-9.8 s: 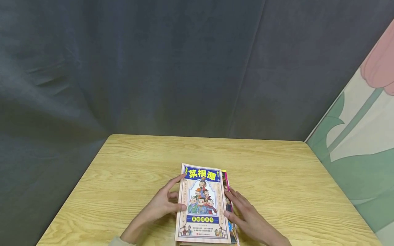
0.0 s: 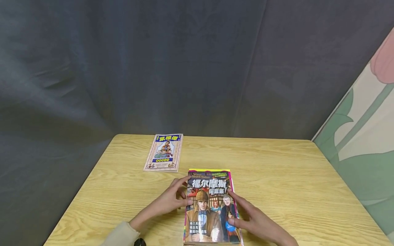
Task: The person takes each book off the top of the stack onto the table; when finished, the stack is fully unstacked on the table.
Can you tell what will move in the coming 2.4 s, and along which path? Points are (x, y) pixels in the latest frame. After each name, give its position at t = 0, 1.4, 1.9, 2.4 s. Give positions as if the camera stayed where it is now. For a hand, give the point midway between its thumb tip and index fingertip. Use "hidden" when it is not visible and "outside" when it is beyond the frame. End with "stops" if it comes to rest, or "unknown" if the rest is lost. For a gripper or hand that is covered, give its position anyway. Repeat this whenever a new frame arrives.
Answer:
Sherlock Holmes book with detective in tan coat: (211, 206) (207, 203) (199, 190) (199, 172)
left hand: (196, 189) (197, 190) (190, 178) (189, 161)

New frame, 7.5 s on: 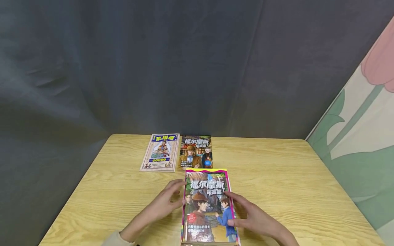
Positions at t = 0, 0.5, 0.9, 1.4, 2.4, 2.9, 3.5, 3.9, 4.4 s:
Sherlock Holmes book with figures in red and blue: (209, 207) (211, 208) (220, 211) (222, 212) (234, 176) (236, 155) (233, 150) (231, 154) (228, 153)
left hand: (191, 191) (195, 207) stops
right hand: (231, 205) (230, 200) (236, 203) (239, 204) (252, 167) (252, 148) (248, 143) (245, 148) (235, 157)

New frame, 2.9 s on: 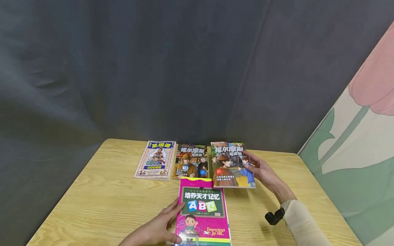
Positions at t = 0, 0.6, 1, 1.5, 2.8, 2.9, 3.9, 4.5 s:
magenta ABC book: (203, 212) (203, 212) (203, 212) (203, 212) (218, 214) (223, 212) (261, 165) (264, 162)
right hand: (248, 158) (244, 153) (240, 158) (231, 167) (237, 197) (242, 195) (281, 155) (284, 153)

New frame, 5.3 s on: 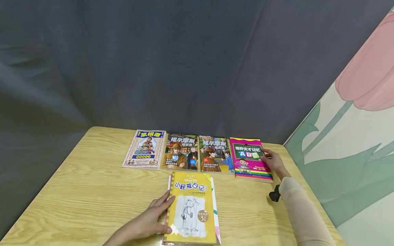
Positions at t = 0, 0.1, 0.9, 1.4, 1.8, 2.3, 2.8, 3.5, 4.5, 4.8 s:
yellow Diary of a Wimpy Kid book: (190, 206) (190, 206) (190, 206) (193, 210) (200, 210) (205, 211) (211, 212) (245, 213) (240, 209) (240, 209)
right hand: (267, 153) (268, 153) (215, 191) (214, 194) (219, 194) (221, 196) (228, 195) (259, 199) (229, 200) (214, 208)

